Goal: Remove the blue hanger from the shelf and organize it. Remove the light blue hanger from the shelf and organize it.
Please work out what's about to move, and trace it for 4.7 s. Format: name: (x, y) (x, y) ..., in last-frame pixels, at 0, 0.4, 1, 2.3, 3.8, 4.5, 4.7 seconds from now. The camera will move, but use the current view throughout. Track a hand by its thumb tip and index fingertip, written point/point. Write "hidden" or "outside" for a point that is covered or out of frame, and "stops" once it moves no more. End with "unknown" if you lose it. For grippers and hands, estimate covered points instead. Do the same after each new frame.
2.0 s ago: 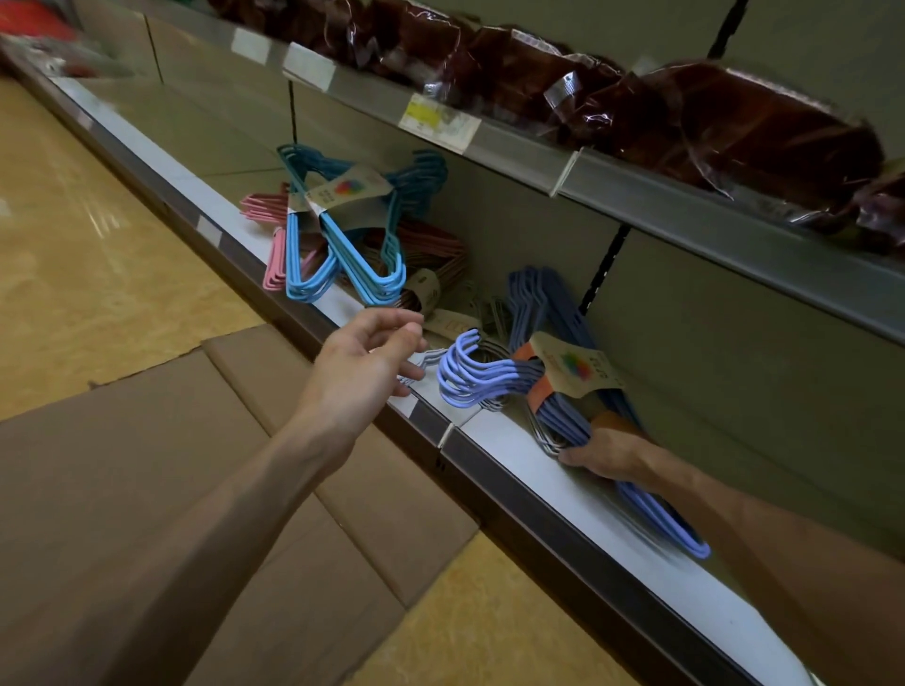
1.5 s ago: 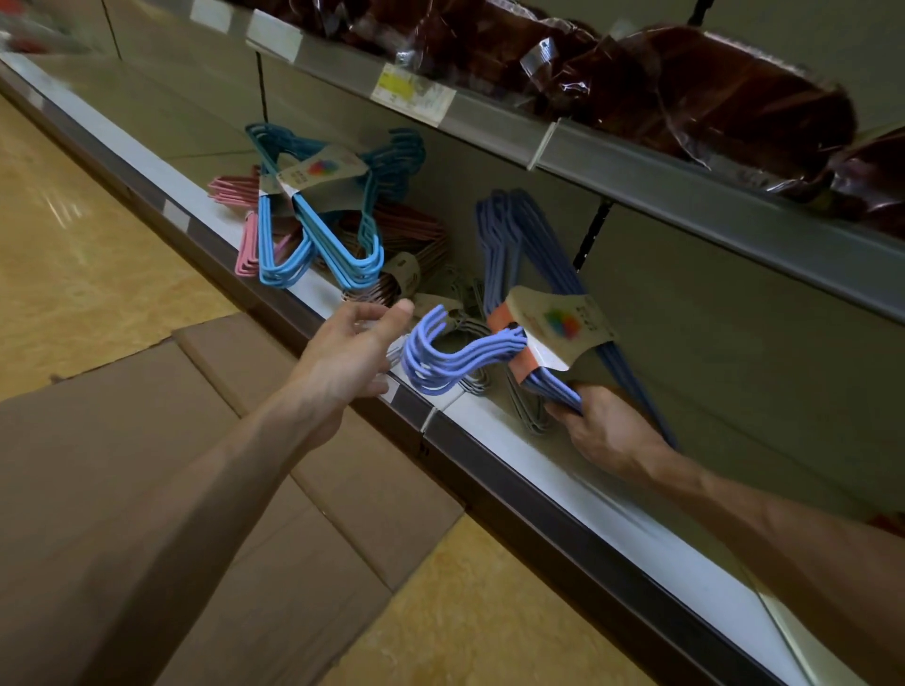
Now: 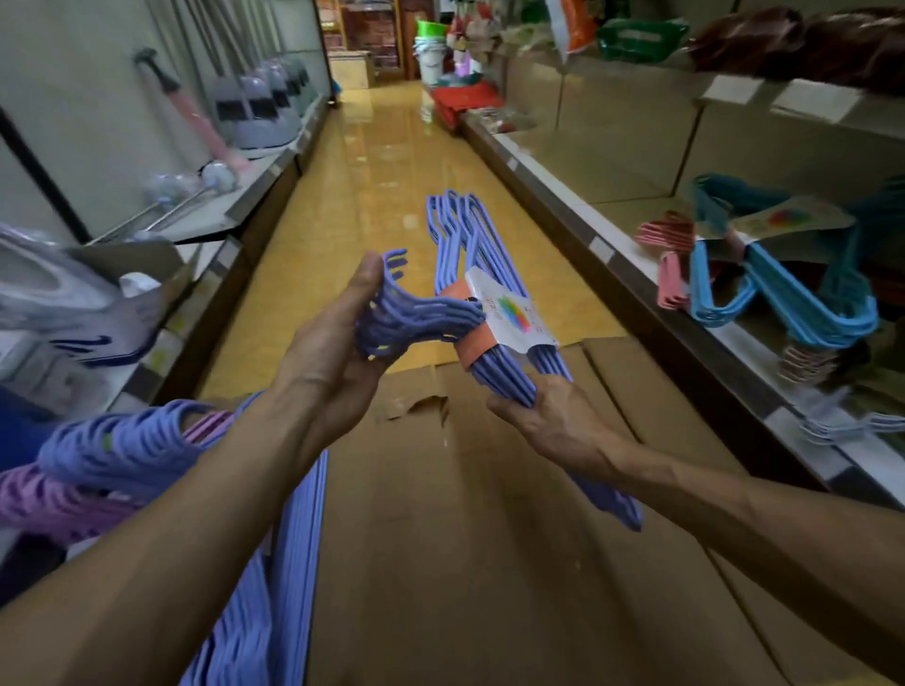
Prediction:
periwinkle blue hanger bundle: (502, 330) (430, 419) (384, 459) (283, 501) hidden hidden hidden
light blue hanger bundle: (795, 240) (795, 240) (795, 240) (795, 240) (795, 240) (789, 238) (775, 238)
left hand: (379, 258)/(411, 268) (422, 318)/(382, 238) (379, 347)/(371, 284) (260, 396)/(239, 357) (701, 279)/(695, 263) (664, 318)/(662, 304) (624, 312)/(626, 300)
right hand: (491, 396)/(524, 410) (402, 479)/(426, 483) (377, 514)/(372, 503) (284, 583)/(304, 570) (849, 262)/(866, 276) (815, 281)/(813, 293) (810, 284)/(811, 289)

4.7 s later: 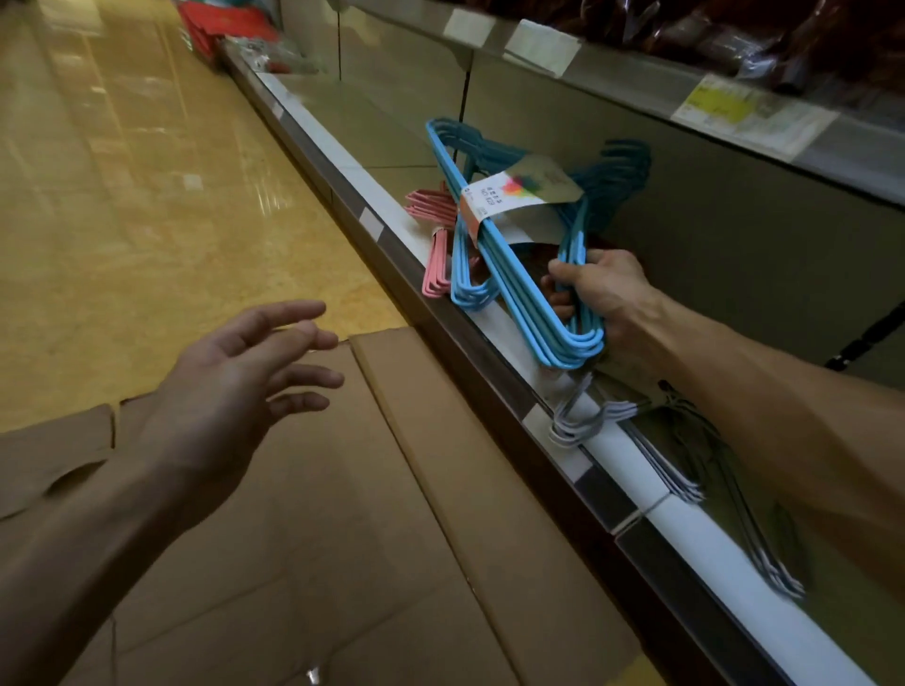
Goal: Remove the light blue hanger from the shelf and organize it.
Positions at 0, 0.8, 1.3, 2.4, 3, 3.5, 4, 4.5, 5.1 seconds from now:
light blue hanger bundle: (520, 215) (81, 210) outside (108, 481) (45, 528) outside outside outside outside
left hand: (312, 327)/(324, 305) outside/(66, 242) outside outside outside outside outside outside (123, 410)/(138, 358)
right hand: (550, 268)/(551, 275) (253, 370)/(252, 361) outside/(40, 326) outside outside outside outside outside (357, 387)/(358, 392)

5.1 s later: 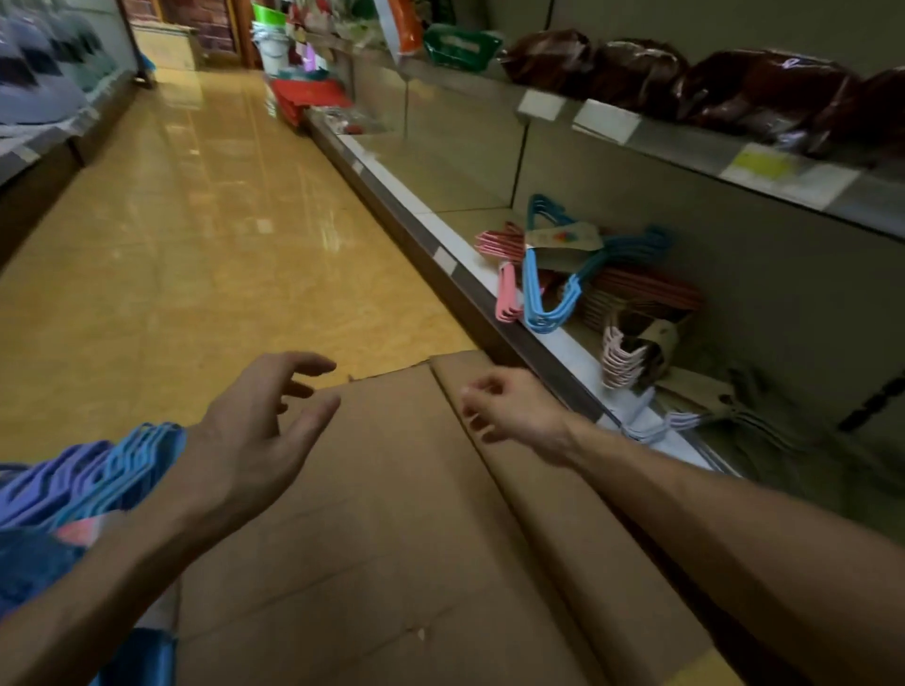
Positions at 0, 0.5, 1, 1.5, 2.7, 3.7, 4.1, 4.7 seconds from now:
light blue hanger bundle: (563, 248) (563, 248) (559, 248) (557, 249) (238, 424) (275, 518) (203, 570) (146, 575)
left hand: (336, 390)/(334, 358) (467, 310)/(468, 294) (465, 304)/(465, 291) (453, 320)/(458, 304) (218, 245)/(214, 239) (250, 269)/(272, 302) (168, 303)/(227, 364) (21, 394)/outside
right hand: (462, 390)/(462, 394) (552, 299)/(565, 312) (541, 297)/(533, 298) (564, 324)/(568, 309) (435, 511)/(413, 475) (237, 620)/(247, 587) (178, 675)/(171, 654) (121, 656)/(133, 621)

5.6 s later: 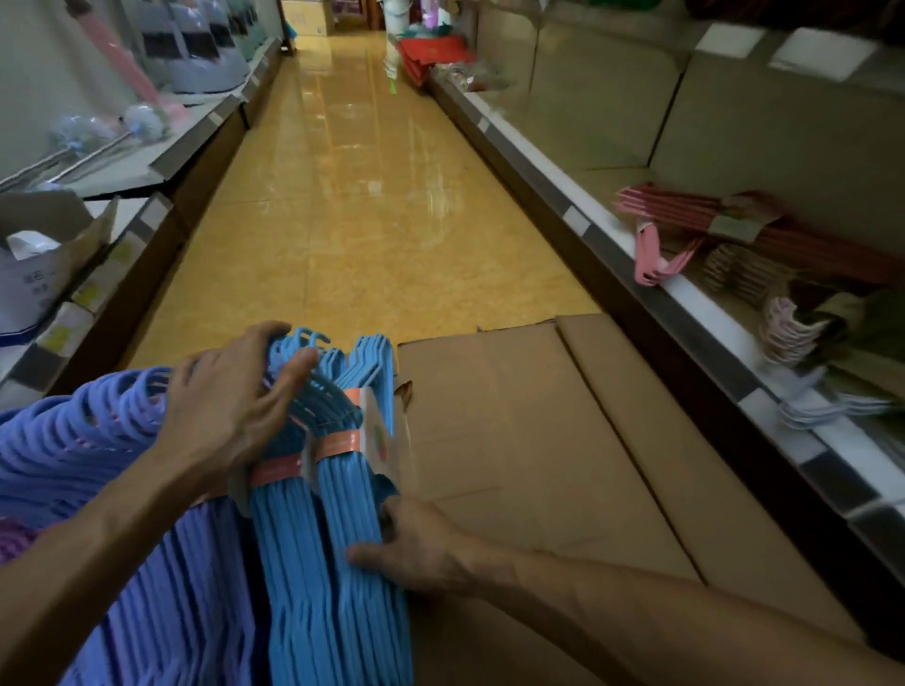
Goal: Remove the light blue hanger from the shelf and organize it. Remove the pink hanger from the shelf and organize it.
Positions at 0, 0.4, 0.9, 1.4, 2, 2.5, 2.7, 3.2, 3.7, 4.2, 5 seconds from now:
pink hanger bundle: (738, 223) (738, 223) (738, 223) (738, 223) (732, 224) (738, 213) (731, 212) (756, 210) (687, 212) (571, 282) (559, 350)
left hand: (318, 344)/(289, 335) (434, 287)/(443, 273) (658, 306)/(664, 292) (690, 275)/(699, 261) (738, 225)/(748, 216) (767, 227)/(780, 219) (754, 219)/(765, 213) (704, 248)/(719, 242) (693, 228)/(706, 222) (548, 217)/(539, 212) (591, 185)/(583, 218)
right hand: (340, 547)/(359, 535) (534, 472)/(527, 480) (713, 377)/(703, 384) (830, 254)/(825, 249) (835, 289)/(867, 263) (838, 219)/(844, 236) (843, 232)/(834, 246) (847, 256)/(835, 250) (825, 249)/(801, 262) (749, 320)/(727, 336) (716, 459)/(702, 423)

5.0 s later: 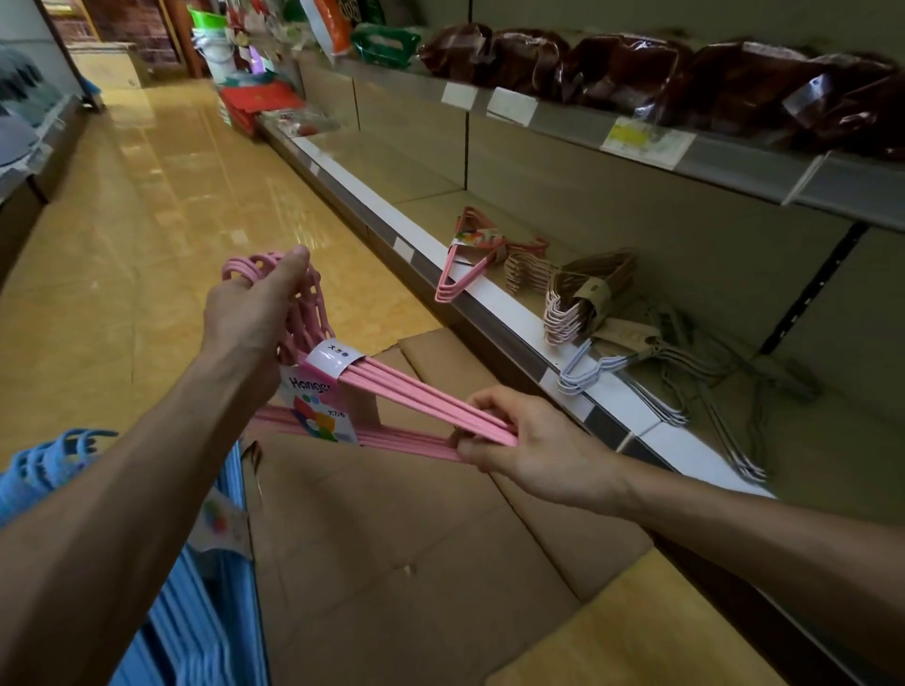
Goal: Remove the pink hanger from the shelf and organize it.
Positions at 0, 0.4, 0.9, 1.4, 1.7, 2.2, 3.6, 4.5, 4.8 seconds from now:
pink hanger bundle: (332, 389) (352, 405) (347, 431) (289, 463) (260, 492) (253, 528) stops
pink hanger bundle: (474, 250) (474, 250) (474, 250) (474, 250) (474, 250) (474, 250) (474, 250) (456, 250) (427, 253)
left hand: (307, 249)/(315, 275) (250, 249)/(310, 276) (311, 276)/(334, 297) (232, 317)/(214, 384) (199, 393)/(180, 356) (182, 458)/(172, 419) (365, 314)/(371, 302) (348, 332)/(355, 319) (326, 322)/(336, 310)
right hand: (456, 449)/(449, 422) (398, 477)/(389, 464) (333, 490)/(319, 484) (268, 520)/(257, 505) (238, 548)/(227, 533) (234, 586)/(232, 574) (446, 278)/(444, 290) (454, 309)/(455, 308) (438, 338)/(438, 328)

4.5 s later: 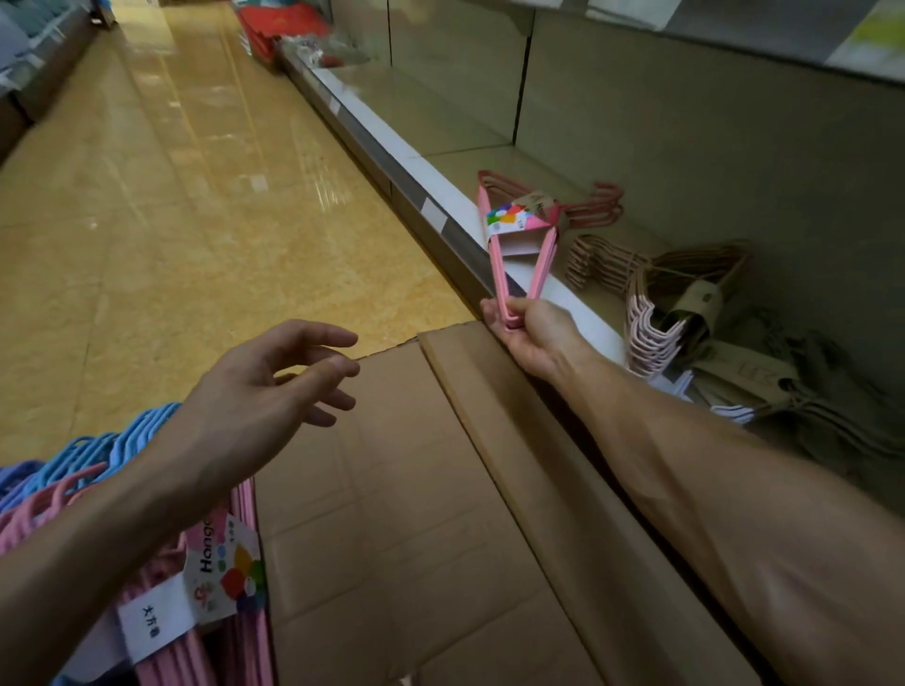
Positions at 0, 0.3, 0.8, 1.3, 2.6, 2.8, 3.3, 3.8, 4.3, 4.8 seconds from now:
pink hanger bundle: (519, 226) (481, 233) (320, 310) (139, 464) (173, 549) (186, 546) (236, 544) (229, 575) (230, 593) (243, 592)
left hand: (344, 353)/(357, 331) (302, 346)/(322, 321) (210, 330)/(234, 295) (227, 298)/(199, 308) (26, 160)/(168, 235) outside/(190, 257) (106, 337)/(90, 410) (132, 441)/(148, 401) (135, 463)/(151, 427) (176, 439)/(201, 396)
right hand: (499, 307)/(499, 303) (477, 353)/(477, 336) (407, 534)/(403, 476) outside/(339, 618) outside outside (211, 664)/(200, 643) (225, 647)/(221, 629) (219, 675)/(228, 646) (381, 630)/(384, 626)

